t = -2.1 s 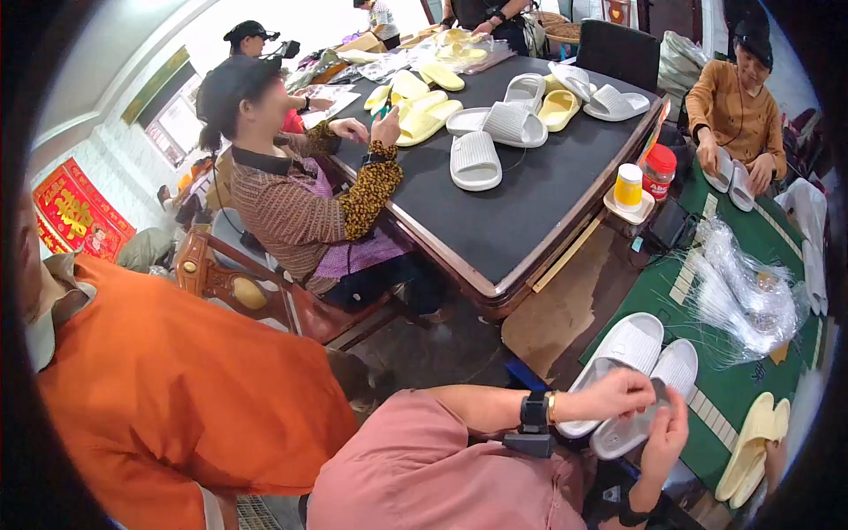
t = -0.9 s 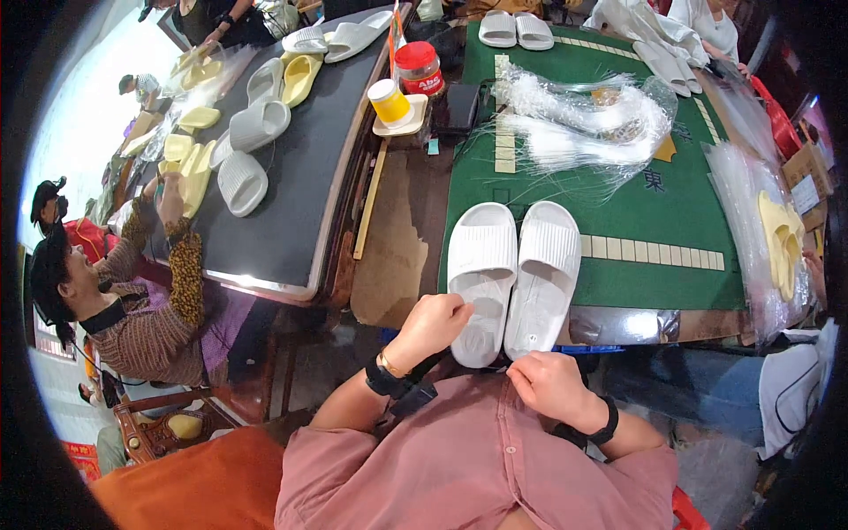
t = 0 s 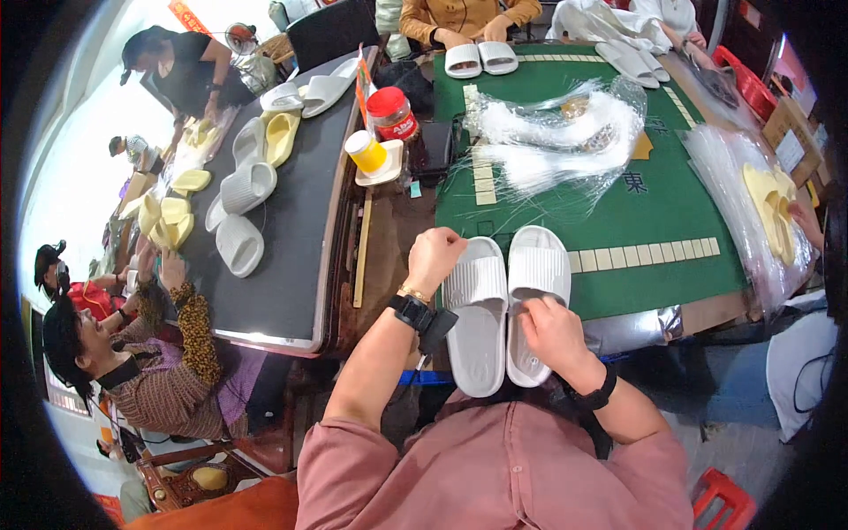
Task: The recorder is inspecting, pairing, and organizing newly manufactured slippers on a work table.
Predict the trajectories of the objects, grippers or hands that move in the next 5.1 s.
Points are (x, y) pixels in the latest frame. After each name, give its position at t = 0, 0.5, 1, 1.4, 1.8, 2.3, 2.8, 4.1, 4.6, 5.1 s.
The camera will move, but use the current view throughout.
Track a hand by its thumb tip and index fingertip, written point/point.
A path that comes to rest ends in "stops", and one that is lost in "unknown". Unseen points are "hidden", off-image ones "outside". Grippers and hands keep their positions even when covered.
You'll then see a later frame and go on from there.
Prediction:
clear plastic loop fastener: (497, 294) (508, 309) (506, 269) (516, 242) (508, 243) (506, 246) (515, 244) (516, 238) hidden hidden
left hand: (463, 243)/(455, 244) (459, 241)/(456, 238) (463, 242)/(460, 238) (491, 236)/(490, 234) (499, 246)/(499, 242) unknown
right hand: (524, 319)/(530, 312) (562, 276)/(560, 269) (544, 231)/(553, 233) (547, 213)/(543, 217) (518, 246)/(514, 242) (515, 247)/(513, 240) (524, 244)/(521, 241) (523, 240)/(521, 236) (580, 205)/(578, 193) (690, 223)/(689, 212)

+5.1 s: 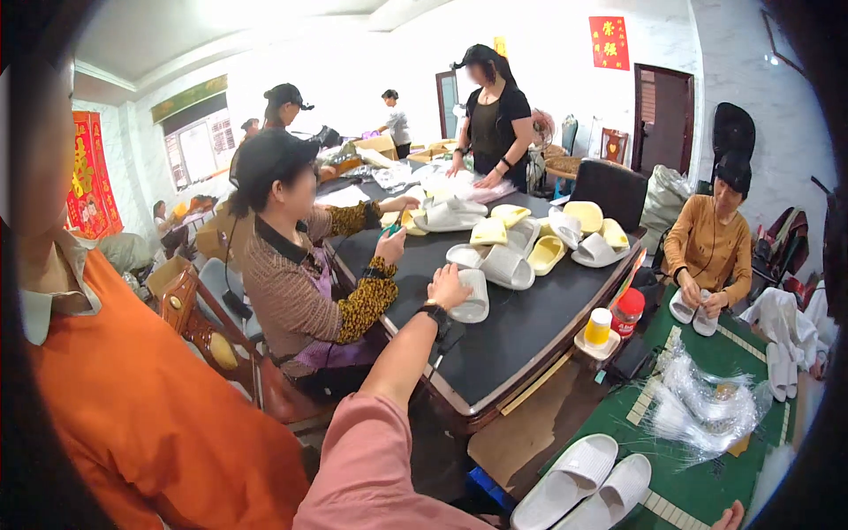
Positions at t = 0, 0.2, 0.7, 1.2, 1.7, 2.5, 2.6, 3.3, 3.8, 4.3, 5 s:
pair of light grey slippers: (584, 488) (584, 488) (584, 488) (584, 488) (586, 493) (722, 492) (731, 499) (727, 506) stops
pair of light grey slippers: (480, 280) (480, 279) (477, 281) (478, 308) (503, 357) (531, 394) (549, 415) (583, 495) (592, 489) stops
clear plastic loop fastener: hidden hidden hidden hidden hidden hidden hidden hidden hidden (613, 528) (562, 522)
left hand: (471, 291)/(457, 269) (472, 296)/(459, 276) (478, 293)/(462, 272) (486, 317)/(472, 319) (498, 354)/(491, 331) (527, 374)/(514, 368) (543, 398)/(528, 392) (573, 497)/(572, 482) (598, 506)/(602, 493) (610, 523)/(605, 529) (573, 481)/(567, 495)
right hand: (726, 510)/(731, 503) (713, 512)/(718, 504) (681, 514)/(681, 508) (655, 507)/(652, 508) (593, 511)/(608, 503) (727, 515)/(735, 511) unknown

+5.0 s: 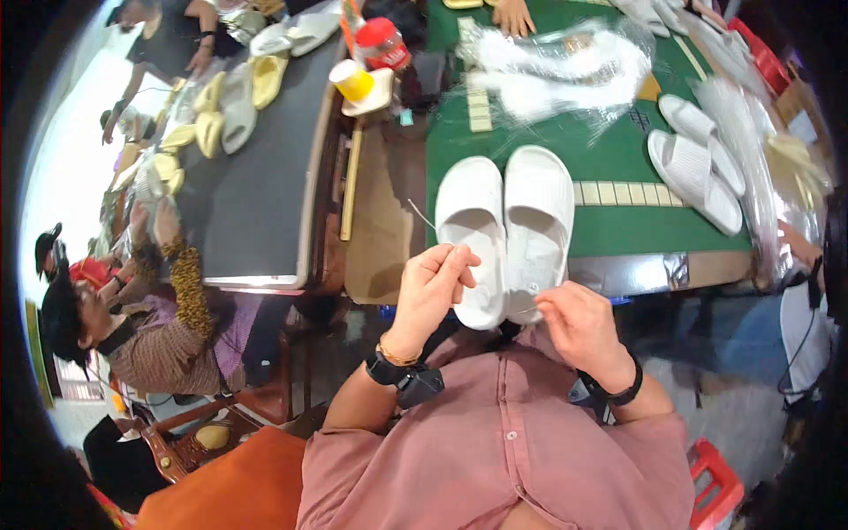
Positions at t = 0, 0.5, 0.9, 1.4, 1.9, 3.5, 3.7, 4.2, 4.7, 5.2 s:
clear plastic loop fastener: (501, 297) (512, 323) (499, 248) (498, 227) (502, 219) (507, 150) (511, 155) (511, 157) (510, 160) (493, 160)
left hand: (462, 248)/(476, 264) (480, 275)/(469, 296) (465, 230)/(449, 249) (444, 169)/(426, 178) (486, 151)/(482, 148) (498, 160)/(498, 158) (502, 163)/(501, 163) (504, 164)/(503, 163) (502, 167)/(501, 163) (482, 163)/(483, 164)
right hand: (546, 304)/(549, 303) (548, 324)/(553, 324) (527, 261)/(536, 267) (523, 229)/(530, 225) (523, 232)/(532, 228) (522, 149)/(515, 148) (525, 149)/(517, 146) (523, 147)/(519, 149) (518, 150)/(518, 154) (506, 151)/(505, 154)

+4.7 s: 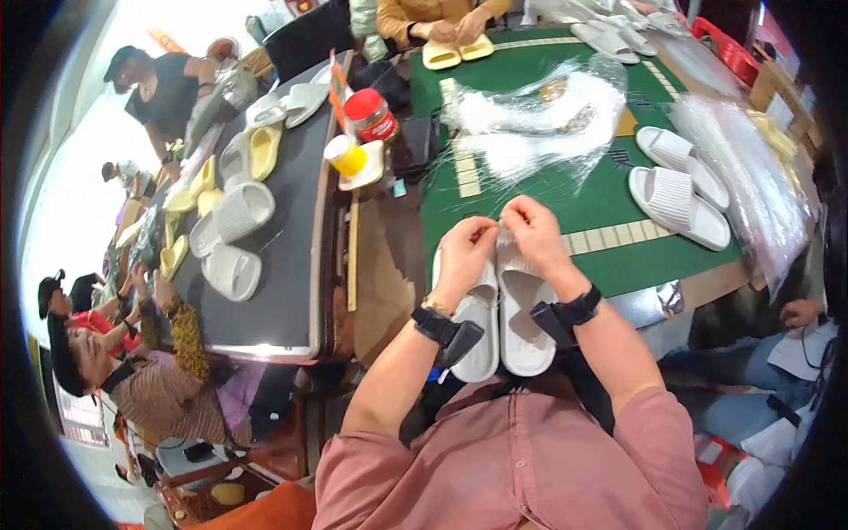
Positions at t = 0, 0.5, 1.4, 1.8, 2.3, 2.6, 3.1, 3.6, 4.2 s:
clear plastic loop fastener: (500, 223) (484, 224) (485, 225) (484, 224) (499, 225) (504, 220) (511, 218) stops
left hand: (492, 230)/(491, 226) (474, 228)/(475, 229) (494, 229)/(495, 228) (479, 231)/(480, 231) (494, 231)/(493, 229) (497, 227)/(497, 223) (504, 224)/(501, 223) stops
right hand: (506, 213)/(506, 216) (494, 215)/(495, 217) (514, 212)/(513, 215) (493, 216)/(493, 216) (509, 216)/(509, 221) (513, 216)/(515, 221) (519, 204)/(518, 211) stops

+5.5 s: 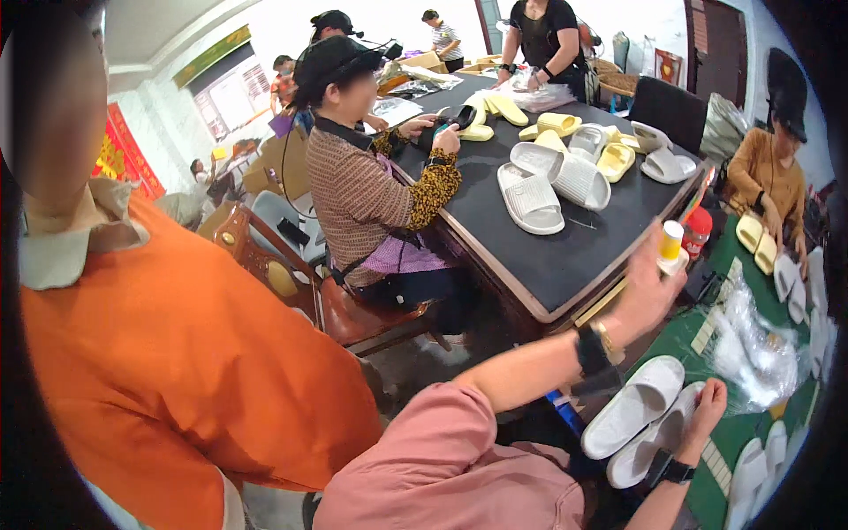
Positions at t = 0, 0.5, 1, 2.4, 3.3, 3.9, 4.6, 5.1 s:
pair of light grey slippers: (645, 420) (645, 420) (645, 420) (759, 455) (771, 441) (771, 441) hidden hidden
pair of light grey slippers: (547, 185) (547, 185) (549, 182) (670, 377) (645, 405) (654, 418) stops
clear plastic loop fastener: hidden hidden hidden hidden hidden hidden (638, 425) (587, 465)
left hand: (675, 279)/(662, 232) (546, 161)/(516, 121) (559, 197)/(552, 179) (671, 370)/(674, 371) (608, 382)/(621, 361) (626, 430)/(641, 413) (646, 388)/(648, 398) (616, 419)/(599, 431)
right hand: (712, 381)/(707, 386) (745, 395)/(744, 391) unknown

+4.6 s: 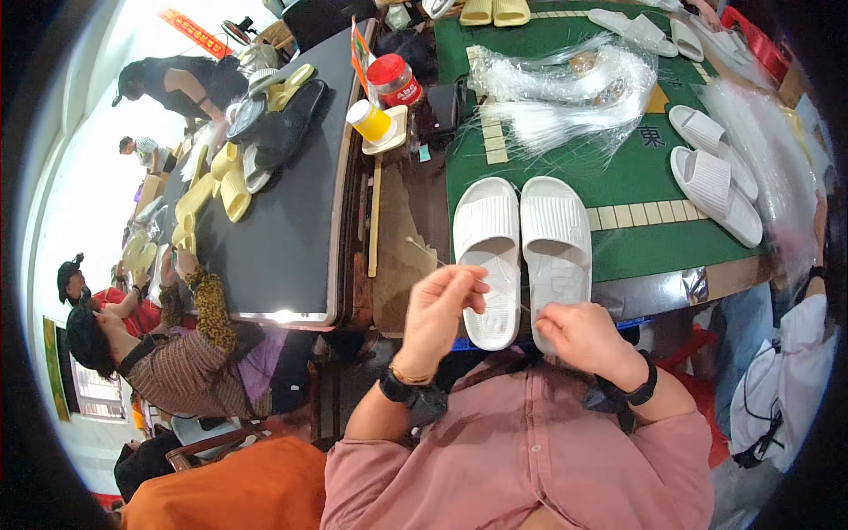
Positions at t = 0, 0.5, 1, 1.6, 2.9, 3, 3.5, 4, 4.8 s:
clear plastic loop fastener: (504, 299) (510, 366) (518, 273) (523, 253) (523, 184) (521, 184) (519, 190) (520, 191) (527, 189)
left hand: (464, 272)/(481, 272) (488, 305)/(488, 327) (481, 268)/(467, 274) (496, 276)/(498, 252) (508, 184)/(509, 183) (508, 185)/(509, 184) (509, 191)/(508, 188) (510, 191)/(507, 189) (517, 190)/(513, 188)
right hand: (541, 324)/(544, 317) (539, 360)/(550, 359) (554, 278)/(563, 279) (558, 273)/(553, 247) (538, 187)/(535, 182) (538, 188)/(534, 184) (531, 193)/(533, 189) unknown

